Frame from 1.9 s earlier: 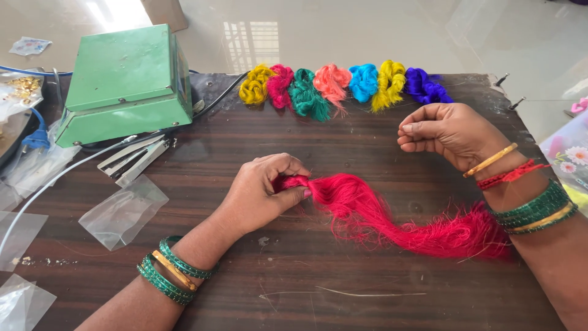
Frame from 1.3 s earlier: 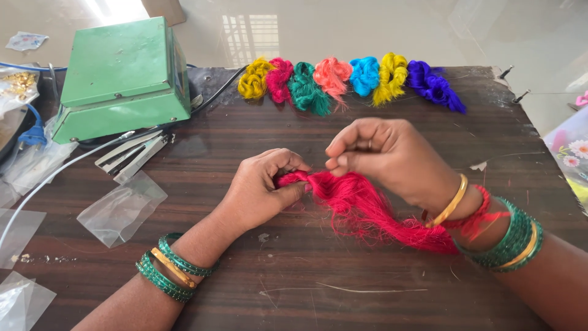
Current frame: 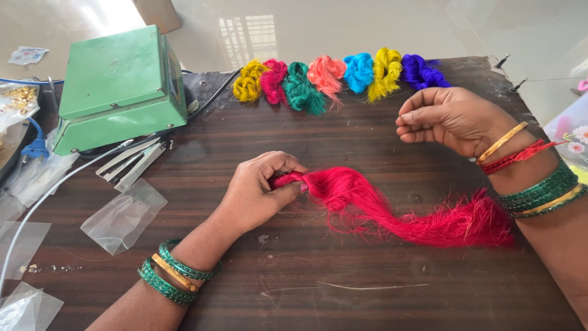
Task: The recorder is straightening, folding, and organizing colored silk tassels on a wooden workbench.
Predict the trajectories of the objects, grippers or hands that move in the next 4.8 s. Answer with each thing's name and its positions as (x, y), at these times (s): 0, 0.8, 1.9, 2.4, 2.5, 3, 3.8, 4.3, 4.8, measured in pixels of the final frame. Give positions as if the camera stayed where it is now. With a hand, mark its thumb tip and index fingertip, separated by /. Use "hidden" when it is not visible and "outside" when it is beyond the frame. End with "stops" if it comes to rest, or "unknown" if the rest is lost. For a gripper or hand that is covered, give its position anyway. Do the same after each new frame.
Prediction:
long red silk tassel: (386, 216) (398, 152) (405, 178) (384, 166) (406, 155) (398, 188) (395, 168) (346, 161) (375, 161)
left hand: (300, 190)/(301, 172) (309, 188)/(307, 174) (314, 201)/(319, 183) (312, 193)/(310, 179) (308, 189)/(306, 175) (304, 186)/(302, 170) (301, 183)/(304, 171) (298, 178)/(304, 166) (285, 166)/(286, 158)
right hand: (410, 113)/(405, 111) (463, 129)/(439, 129) (511, 305)/(450, 250) (426, 159)/(404, 131) (482, 141)/(469, 111) (452, 158)/(434, 106) (540, 101)/(530, 93) (353, 168)/(335, 165) (497, 94)/(494, 79)

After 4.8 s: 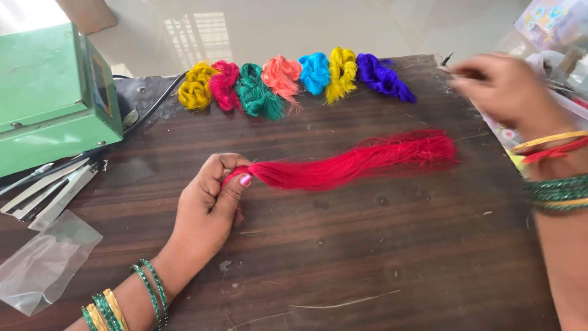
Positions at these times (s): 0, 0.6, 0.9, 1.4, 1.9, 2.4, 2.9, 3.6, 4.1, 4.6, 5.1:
long red silk tassel: (345, 168) (352, 145) (362, 168) (339, 162) (377, 189) (330, 168) (361, 182) (370, 159) (344, 179) (357, 164) (345, 179)
left hand: (248, 180)/(249, 170) (263, 196)/(263, 188) (269, 207)/(272, 198) (276, 210)/(279, 200) (270, 203)/(272, 194) (263, 199)/(266, 190) (265, 204)/(268, 194) (261, 199)/(264, 191) (269, 195)/(274, 188) (258, 195)/(263, 188) (265, 196)/(267, 192)
right hand: (456, 93)/(452, 78) (418, 120)/(395, 84) (485, 132)/(476, 102) (363, 169)/(332, 161) (466, 96)/(463, 87) (349, 178)/(322, 173) (445, 104)/(438, 90) (476, 123)/(457, 120) (334, 147)/(318, 106) (463, 133)/(446, 132) (345, 138)/(332, 116)

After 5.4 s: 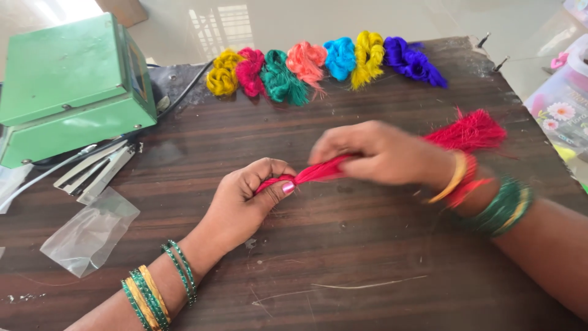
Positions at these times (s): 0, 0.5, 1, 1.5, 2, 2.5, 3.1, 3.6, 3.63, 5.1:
long red silk tassel: (340, 165) (387, 164) (330, 165) (380, 170) (350, 144) (383, 166) (374, 150) (374, 188) (375, 187) (341, 210)
left hand: (289, 186)/(292, 178) (289, 187)/(292, 181) (285, 187)/(291, 179) (286, 183)/(288, 179) (286, 182)/(284, 175) (291, 191)/(292, 186) (290, 194)/(294, 185) (271, 205)/(276, 204) (270, 206)/(275, 206) (245, 199)/(254, 195)
right hand: (345, 170)/(319, 163) (535, 109)/(541, 88) (344, 174)/(307, 156) (506, 87)/(496, 75) (376, 120)/(355, 102) (530, 59)/(547, 28) (435, 130)/(418, 117) (555, 158)/(544, 136) (549, 156)/(541, 129) (283, 199)/(262, 174)

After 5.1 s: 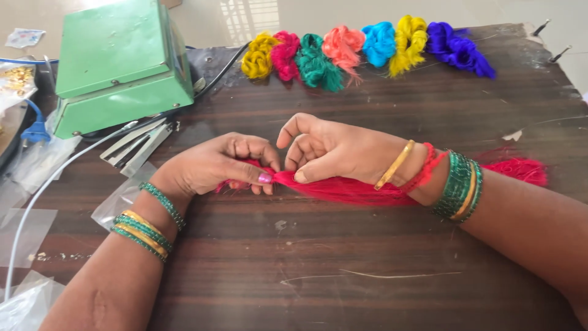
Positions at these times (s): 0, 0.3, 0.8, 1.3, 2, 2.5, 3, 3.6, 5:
long red silk tassel: (363, 193) (370, 151) (375, 180) (342, 153) (375, 181) (345, 155) (378, 174) (358, 161) (378, 189)
left hand: (267, 177)/(276, 174) (258, 176)/(267, 174) (263, 177)/(270, 175) (262, 170)/(269, 171) (264, 170)/(271, 171) (259, 164)/(268, 162) (265, 167)/(274, 165) (258, 166)/(267, 164) (255, 175)/(267, 175)
right hand: (305, 177)/(285, 152) (430, 155)/(419, 136) (459, 131)/(447, 112) (370, 145)/(360, 139) (464, 183)/(439, 143) (359, 159)/(337, 136) (515, 123)/(502, 101) (371, 151)/(347, 129) (539, 172)/(509, 150)

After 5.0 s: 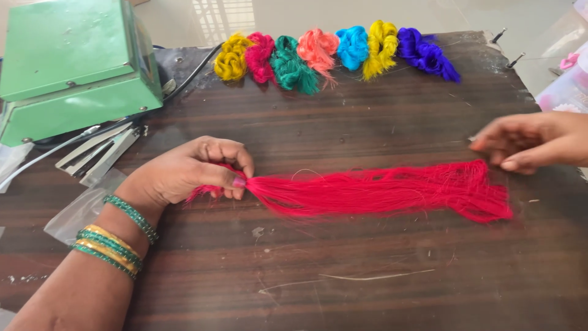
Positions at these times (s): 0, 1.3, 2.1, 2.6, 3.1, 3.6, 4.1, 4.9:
long red silk tassel: (363, 192) (363, 183) (358, 154) (366, 192) (370, 184) (370, 184) (354, 185) (337, 156)
left hand: (235, 183)/(248, 182) (240, 173)/(250, 171) (244, 173)/(252, 171) (260, 183)/(273, 181) (262, 185)/(275, 183) (264, 185)/(277, 183) (259, 178)/(273, 176) (260, 166)/(269, 162)
right hand: (509, 168)/(481, 148) (532, 142)/(525, 129) (437, 157)/(407, 130) (478, 186)/(458, 177) (487, 168)/(473, 154) (513, 159)/(501, 141) (502, 177)/(503, 119) (346, 162)/(318, 148)

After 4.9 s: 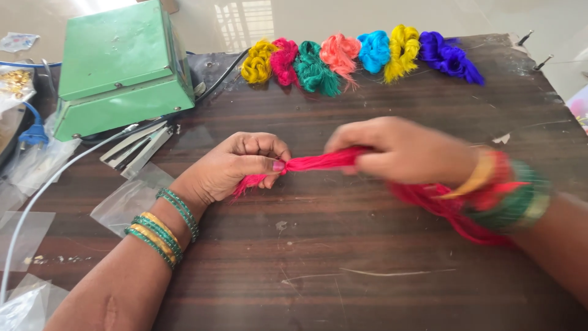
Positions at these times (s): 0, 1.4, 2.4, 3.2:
long red silk tassel: (354, 159) (373, 168) (386, 136) (329, 184)
left hand: (279, 167)/(287, 164) (286, 181)/(303, 175) (331, 120)/(345, 112) (305, 185)/(308, 179)
right hand: (363, 166)/(335, 152) (445, 171)/(434, 154) (419, 190)/(400, 189) (328, 196)/(299, 151)

